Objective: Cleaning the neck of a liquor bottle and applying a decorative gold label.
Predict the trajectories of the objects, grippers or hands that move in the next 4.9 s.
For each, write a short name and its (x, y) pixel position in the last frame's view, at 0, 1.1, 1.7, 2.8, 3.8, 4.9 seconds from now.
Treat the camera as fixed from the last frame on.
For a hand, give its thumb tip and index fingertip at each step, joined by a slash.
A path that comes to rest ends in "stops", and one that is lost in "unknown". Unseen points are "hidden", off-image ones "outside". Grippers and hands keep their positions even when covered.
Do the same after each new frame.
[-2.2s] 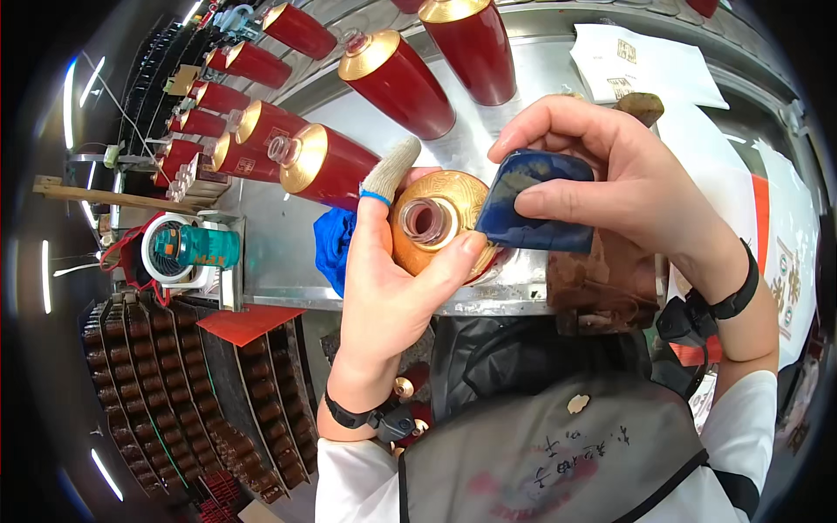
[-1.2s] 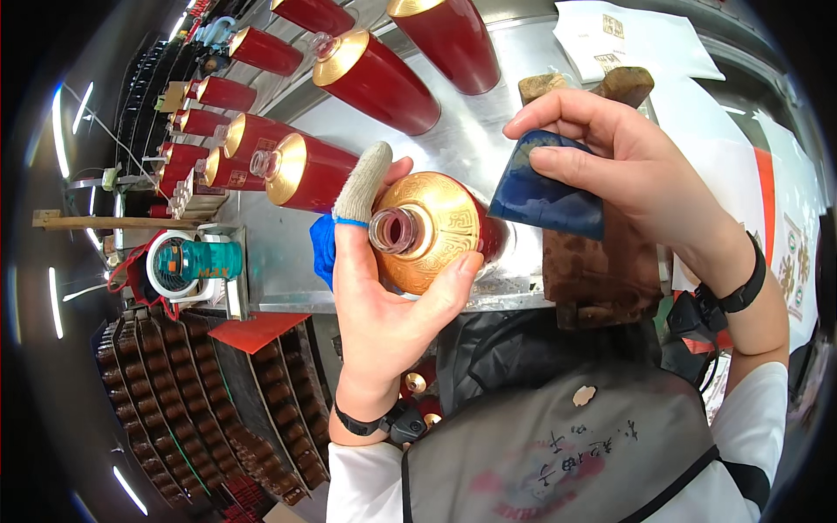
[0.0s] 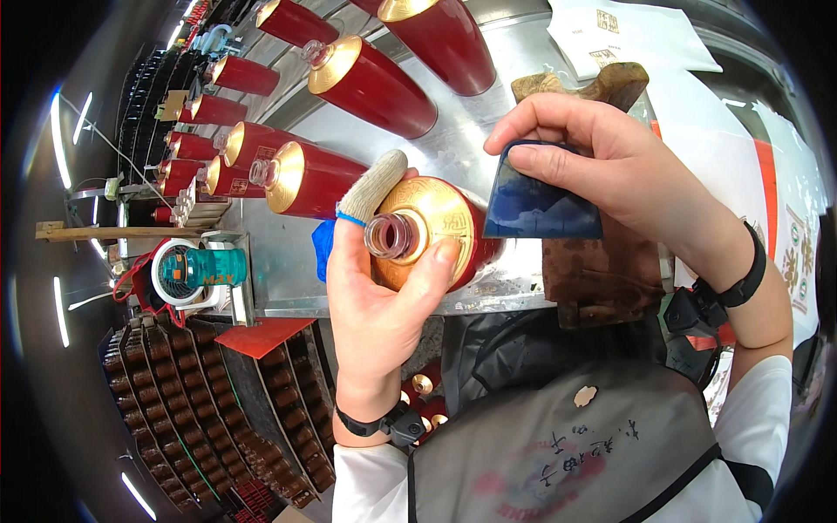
red bottle with gold shoulder: (435, 235) (410, 237) (410, 237) (412, 241) (415, 245) (410, 250)
dark blue scraper card: (541, 194) (540, 259) (538, 265) (541, 275) (491, 242) (549, 225)
left hand: (449, 244)/(388, 165) (429, 255)/(371, 175) (421, 245)/(362, 176) (421, 255)/(371, 181) (465, 290)/(371, 187) (415, 277)/(395, 194)
right hand: (519, 159)/(503, 162) (438, 213)/(421, 188) (431, 222)/(436, 198) (444, 224)/(432, 194) (488, 256)/(461, 185) (541, 220)/(533, 165)

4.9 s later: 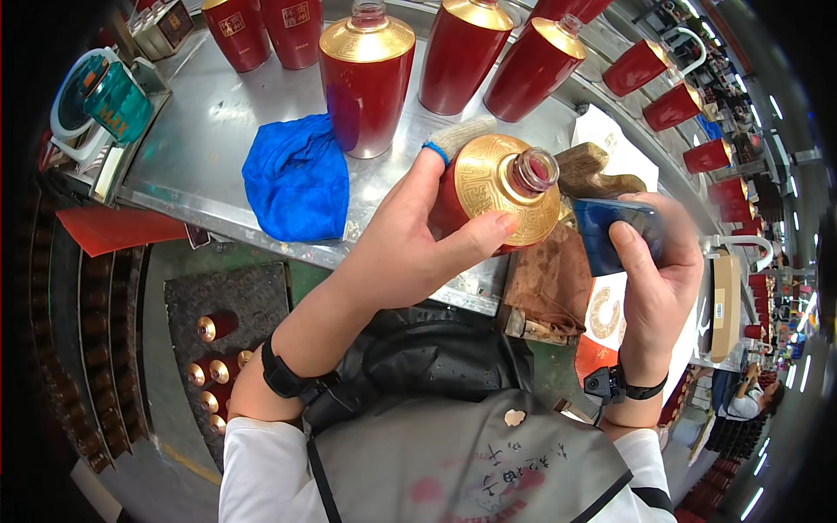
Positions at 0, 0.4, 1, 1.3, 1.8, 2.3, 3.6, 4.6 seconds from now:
red bottle with gold shoulder: (494, 194) (491, 192) (503, 194) (504, 193) (497, 192) (482, 189) (463, 198) (487, 210)
dark blue scraper card: (615, 235) (592, 244) (506, 279) (492, 272) (509, 256) (504, 253) (535, 298) (547, 268)
left hand: (512, 218)/(496, 142) (496, 264)/(481, 115) (509, 239)/(488, 125) (506, 227)/(484, 131) (517, 254)/(478, 141) (503, 245)/(468, 125) (470, 269)/(467, 137) (518, 266)/(464, 164)
right hand: (614, 230)/(627, 200) (585, 249)/(597, 220) (531, 314)/(512, 265) (529, 315)/(497, 260) (519, 298)/(514, 237) (531, 284)/(510, 246) (541, 319)/(528, 307) (565, 308)/(568, 269)

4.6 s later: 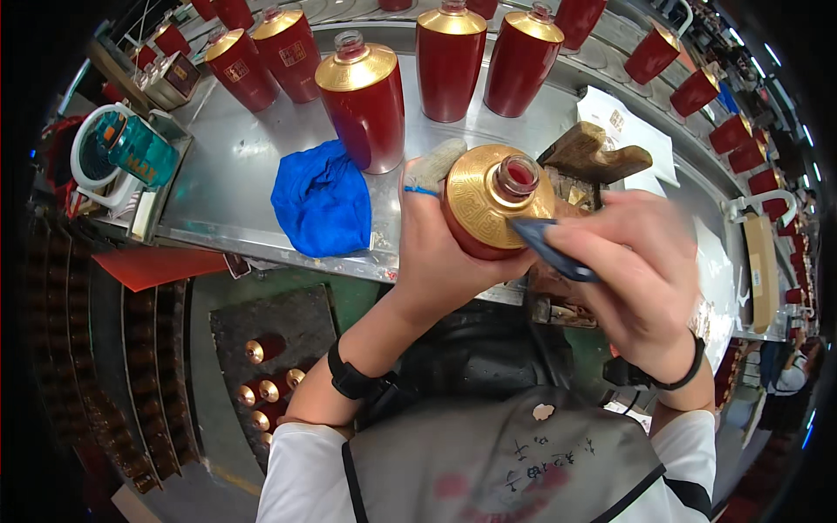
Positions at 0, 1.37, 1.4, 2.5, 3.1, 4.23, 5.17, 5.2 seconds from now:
red bottle with gold shoulder: (496, 203) (493, 194) (491, 192) (483, 192) (489, 194) (468, 184) (449, 178) (449, 177)
dark blue scraper card: (552, 248) (530, 233) (517, 245) (557, 232) (512, 283) (517, 230) (471, 339) (477, 342)
left hand: (536, 253)/(467, 163) (537, 246)/(463, 150) (540, 246)/(464, 150) (518, 263)/(451, 130) (517, 250)/(457, 142) (497, 243)/(440, 120) (481, 211)/(424, 136) (481, 208)/(422, 134)
right hand: (577, 286)/(570, 246) (541, 263)/(511, 235) (540, 261)/(510, 233) (553, 238)/(538, 199) (536, 271)/(500, 246) (535, 243)/(497, 203) (487, 326)/(505, 324) (495, 339)/(514, 338)

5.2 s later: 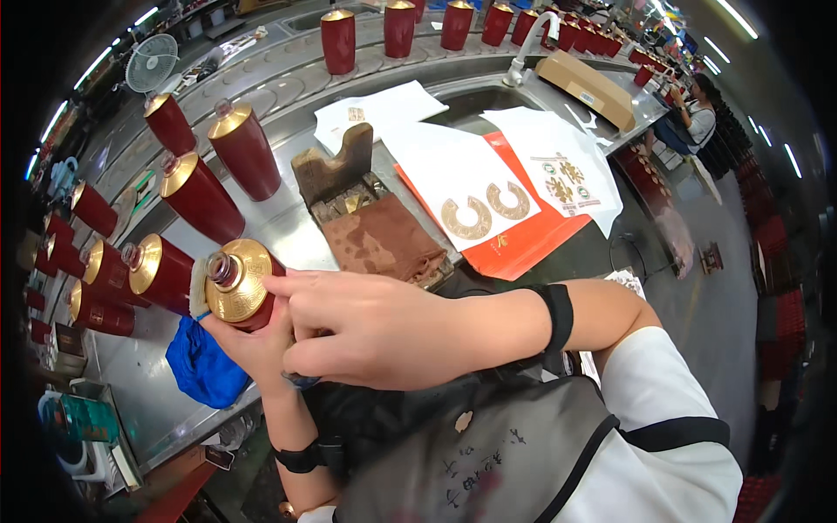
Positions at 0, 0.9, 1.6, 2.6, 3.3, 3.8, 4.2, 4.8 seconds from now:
red bottle with gold shoulder: (245, 285) (254, 290) (268, 282) (269, 274) (258, 275) (259, 276) (260, 276) (267, 274)
dark blue scraper card: (301, 379) (362, 351) (297, 279) (291, 322) (292, 258) (288, 294) (286, 298) (288, 312)
left hand: (277, 286)/(211, 273) (269, 294)/(195, 251) (314, 306)/(237, 249) (319, 281)/(235, 258) (295, 309)/(210, 234) (304, 305)/(231, 239) (311, 299)/(234, 247) (307, 292)/(238, 244)
right hand: (318, 366)/(319, 357) (380, 353)/(357, 339) (325, 279)/(271, 275) (313, 315)/(267, 323) (311, 258)/(262, 255) (310, 292)/(269, 295) (308, 296)/(272, 302) (305, 295)/(256, 309)

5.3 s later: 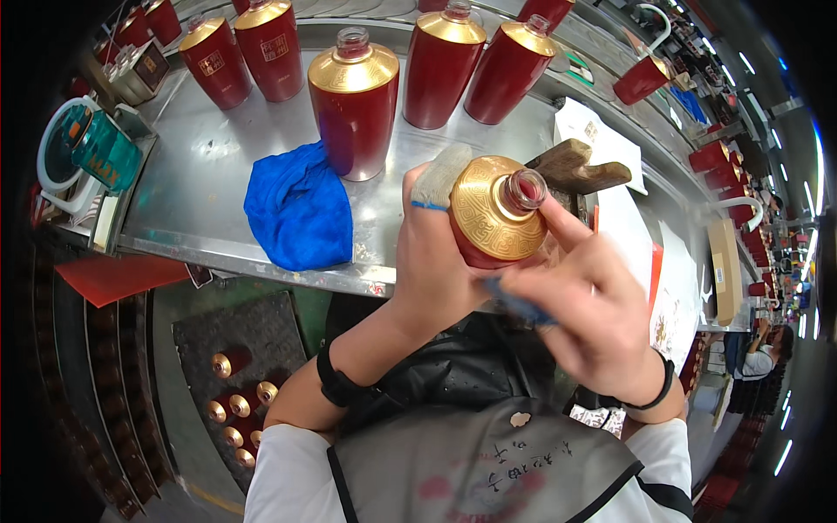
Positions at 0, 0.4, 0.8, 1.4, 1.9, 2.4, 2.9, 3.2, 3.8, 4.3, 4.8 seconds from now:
red bottle with gold shoulder: (497, 212) (495, 213) (504, 217) (497, 214) (512, 224) (512, 221) (520, 232) (524, 243) (525, 242) (515, 231) (157, 35)
dark blue scraper card: (518, 301) (530, 268) (521, 291) (579, 268) (534, 283) (556, 315) (578, 167) (489, 143) (501, 122) (586, 145) (708, 246)
left hand: (531, 264)/(469, 160) (498, 272)/(495, 157) (535, 277)/(490, 166) (496, 280)/(486, 129) (539, 287)/(498, 169) (540, 270)/(484, 170) (538, 288)/(510, 178) (533, 301)/(527, 204) (527, 300)/(524, 204) (526, 291)/(515, 172) unknown
right hand: (541, 293)/(513, 272) (554, 276)/(530, 244) (543, 285)/(515, 268) (559, 274)/(561, 241) (558, 288)/(536, 254) (553, 313)/(542, 293) (573, 158)/(565, 129) (484, 168)/(472, 136) (495, 148)/(488, 116) (575, 141)/(582, 126) (709, 237)/(713, 214)

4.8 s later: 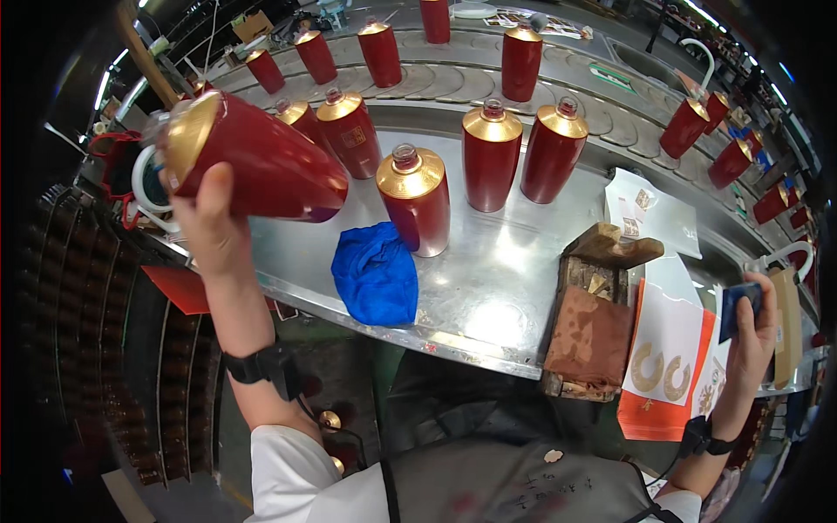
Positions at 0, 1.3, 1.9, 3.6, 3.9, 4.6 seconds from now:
red bottle with gold shoulder: (255, 160) (353, 181) stops
dark blue scraper card: (739, 310) (722, 327) (714, 354) (745, 281) (740, 295) (725, 333)
red bottle with gold shoulder and emblem: (349, 133) (351, 121) (348, 126) (211, 450) (312, 469) (345, 442)
left hand: (220, 158)/(198, 112) (335, 108)/(338, 93) (337, 101)/(327, 91) (172, 435)/(156, 419) (285, 467)/(272, 455) (336, 448)/(333, 446)
right hand: (740, 300)/(746, 274) (740, 296)/(728, 310) (737, 325)/(724, 337) (753, 233)/(747, 251) unknown

